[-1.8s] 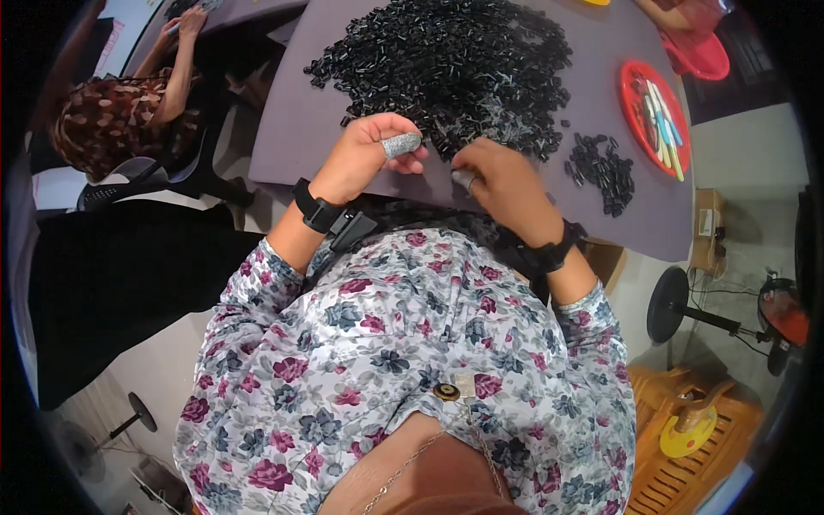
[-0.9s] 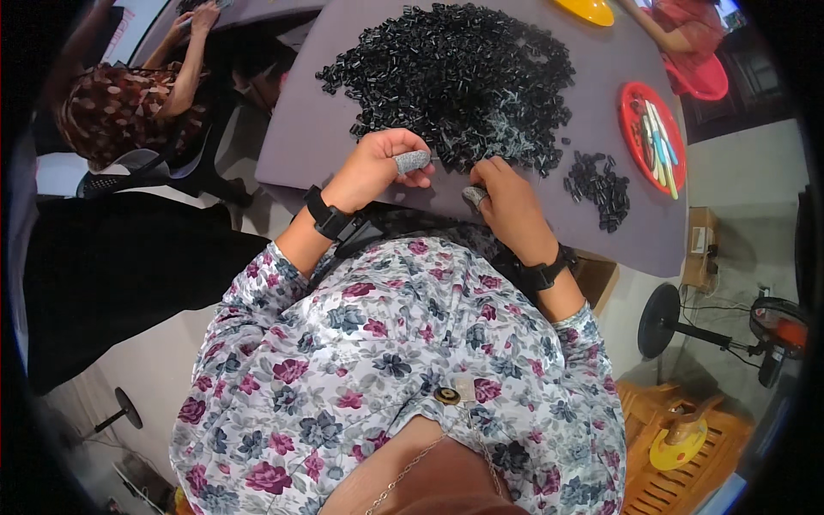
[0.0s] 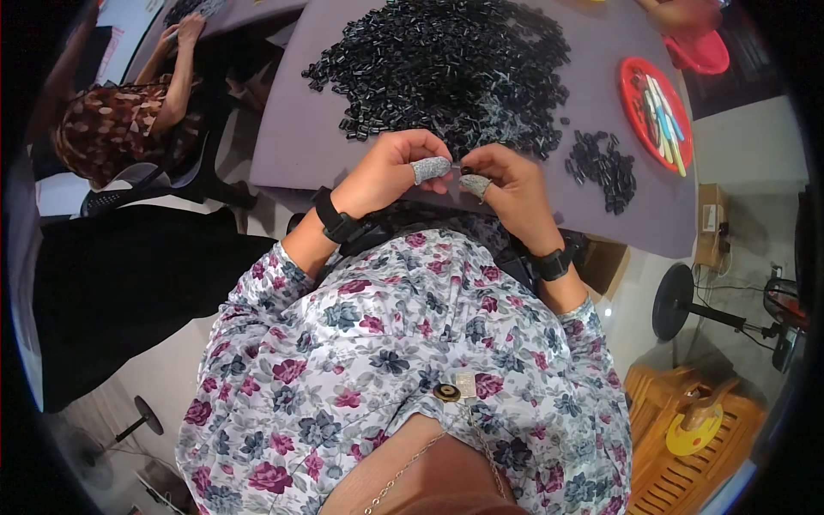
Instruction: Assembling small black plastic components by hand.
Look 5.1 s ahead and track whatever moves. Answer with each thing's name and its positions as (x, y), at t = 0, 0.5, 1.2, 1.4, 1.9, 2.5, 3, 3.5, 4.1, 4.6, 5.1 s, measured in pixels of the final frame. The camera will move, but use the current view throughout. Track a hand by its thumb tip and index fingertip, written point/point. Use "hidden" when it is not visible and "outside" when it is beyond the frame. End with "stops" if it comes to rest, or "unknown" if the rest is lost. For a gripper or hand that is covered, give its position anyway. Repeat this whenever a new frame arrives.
small black plastic piece: (453, 165) (454, 167) (458, 140) (462, 137) (459, 139) (449, 141) (447, 138) (460, 159) hidden hidden hidden
small black plastic piece: (465, 169) (460, 159) (464, 138) (469, 137) hidden hidden hidden hidden hidden hidden hidden
left hand: (441, 161)/(449, 160) (442, 162)/(449, 163) (444, 135)/(453, 133) (447, 129)/(456, 126) (451, 138)/(462, 131) (446, 153)/(458, 132) (445, 159)/(466, 131) (449, 182)/(480, 148) (400, 147)/(424, 127) (391, 139)/(419, 126) (420, 153)/(441, 143)
right hand: (472, 180)/(465, 163) (474, 182)/(461, 154) (475, 142)/(470, 134) (482, 129)/(477, 123) (471, 142)/(468, 132) (449, 172)/(450, 154) (463, 169)/(464, 149) (444, 201)/(462, 189) (588, 163)/(601, 166) (523, 167)/(520, 155) (508, 173)/(503, 159)

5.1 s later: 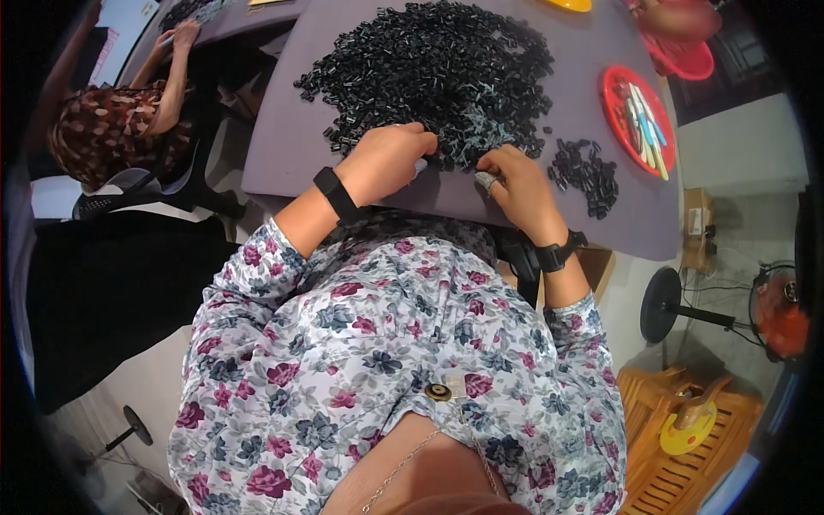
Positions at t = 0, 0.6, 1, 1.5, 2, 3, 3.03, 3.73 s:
right hand: (491, 179)/(485, 166) (481, 174)/(472, 162) (480, 174)/(468, 159) (477, 171)/(465, 159) (490, 167)/(482, 150) (497, 162)/(491, 146) (498, 161)/(491, 146) (506, 168)/(495, 149)

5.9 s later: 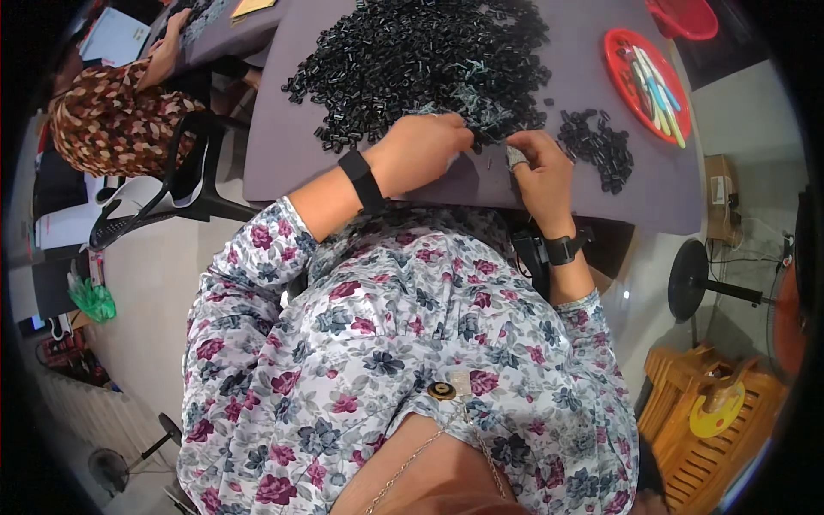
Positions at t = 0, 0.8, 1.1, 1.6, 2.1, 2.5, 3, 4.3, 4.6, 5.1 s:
small black plastic piece: hidden hidden hidden hidden hidden hidden hidden (436, 93) (434, 109) (422, 111)
tiny grey insert: (503, 143) (501, 141) (506, 142) (505, 142) (505, 143) (506, 143) (506, 143) (440, 97) hidden hidden
left hand: (435, 152)/(461, 142) (416, 115)/(433, 99) (410, 99)/(425, 82) (401, 107)/(420, 95) (425, 121)/(443, 110) (415, 116)/(430, 105) (410, 108)/(426, 99) (426, 94)/(434, 94) (424, 108)/(433, 104) (407, 108)/(419, 100)
right hand: (518, 160)/(512, 139) (517, 161)/(510, 139) (520, 160)/(514, 140) (524, 162)/(513, 141) (521, 160)/(513, 142) (522, 161)/(514, 142) (521, 160)/(513, 143) (448, 106)/(441, 91) (450, 120)/(435, 90) (441, 122)/(430, 85)

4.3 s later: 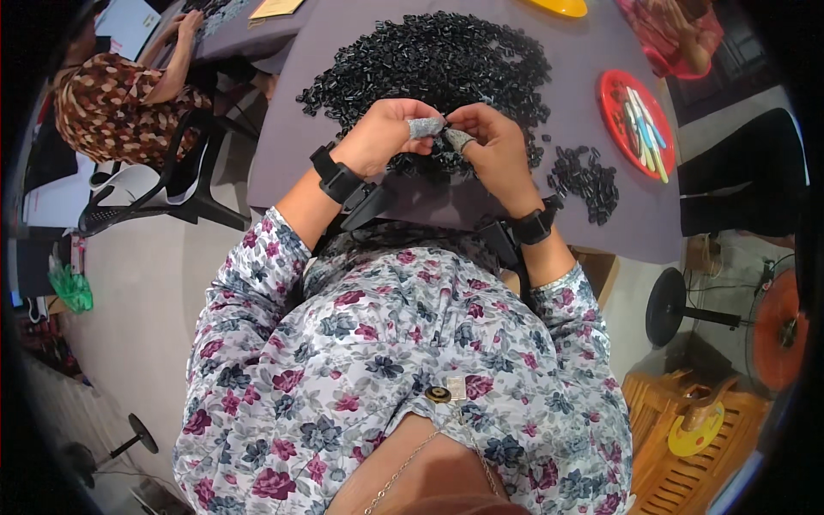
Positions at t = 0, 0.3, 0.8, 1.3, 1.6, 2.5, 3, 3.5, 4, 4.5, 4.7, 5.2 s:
small black plastic piece: (443, 121) (440, 136) (430, 138) (436, 148) (437, 149) (440, 147) stops
left hand: (434, 121)/(441, 122) (431, 135)/(440, 132) (417, 134)/(428, 128) (422, 147)/(436, 141) (424, 150)/(437, 143) (432, 149)/(434, 150) (434, 150)/(438, 150) stops
right hand: (454, 135)/(449, 120) (454, 149)/(444, 119) (448, 150)/(441, 115) (451, 159)/(442, 119) (453, 155)/(446, 119) (447, 160)/(440, 126) (453, 164)/(441, 126) (454, 164)/(440, 125) (452, 160)/(442, 122) (455, 160)/(443, 124) (455, 165)/(443, 132) (460, 159)/(452, 145)

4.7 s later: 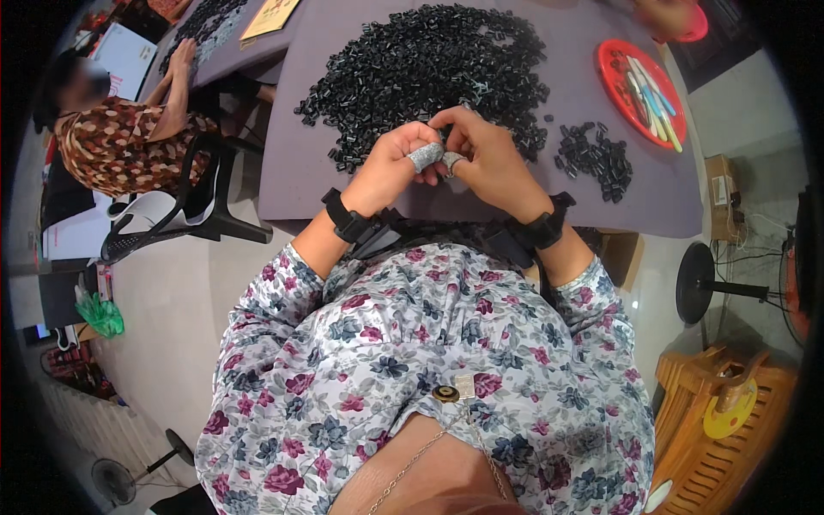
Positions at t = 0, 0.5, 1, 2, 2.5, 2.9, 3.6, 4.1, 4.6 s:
small black plastic piece: (443, 145) (440, 144) (446, 136) (415, 145) (406, 147) (404, 151) (406, 154) stops
left hand: (433, 149)/(439, 147) (432, 148)/(438, 148) (435, 136)/(443, 132) (406, 143)/(411, 142) (394, 146)/(400, 144) (392, 150)/(399, 147) (398, 151)/(402, 152) stops
right hand: (453, 157)/(436, 125) (458, 150)/(448, 137) (457, 137)/(455, 133) (473, 160)/(461, 152) (472, 155)/(459, 143) (455, 166)/(445, 163) (455, 178)/(443, 166) (471, 167)/(460, 155) (452, 146)/(439, 133)

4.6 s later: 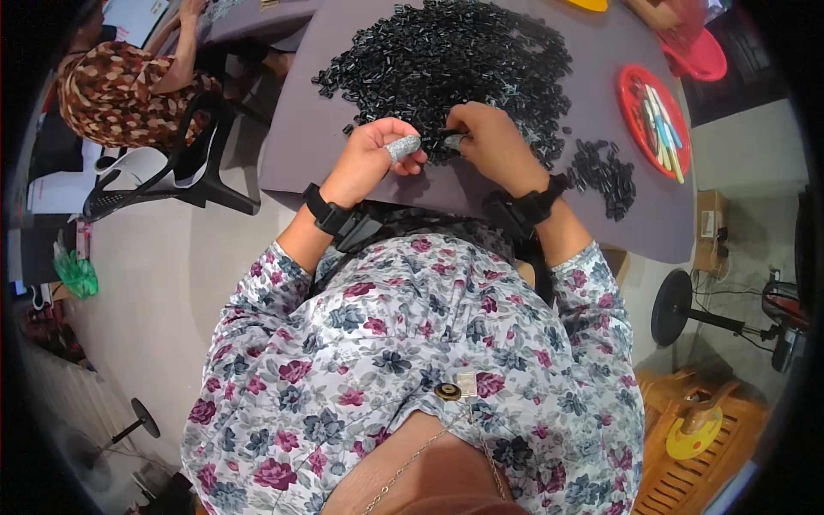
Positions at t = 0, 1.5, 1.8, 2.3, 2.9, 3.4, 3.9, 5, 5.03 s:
small black plastic piece: (422, 142) (445, 171) (449, 173) (454, 163) hidden hidden hidden hidden hidden
small black plastic piece: (447, 134) (454, 175) hidden hidden hidden hidden hidden hidden hidden
left hand: (412, 137)/(416, 138) (442, 168)/(450, 168) (432, 174)/(451, 171) (439, 167)/(451, 166) (435, 183)/(448, 189) (407, 138)/(416, 129) (417, 151)/(437, 142) (440, 148)/(444, 145) (439, 148)/(442, 145)
right hand: (464, 138)/(453, 124) (461, 184)/(442, 164) (471, 189)/(446, 168) (470, 176)/(458, 157) (456, 196)/(459, 180) (574, 155)/(589, 153) (519, 175)/(517, 164) (509, 185)/(506, 172) (507, 185)/(504, 173)

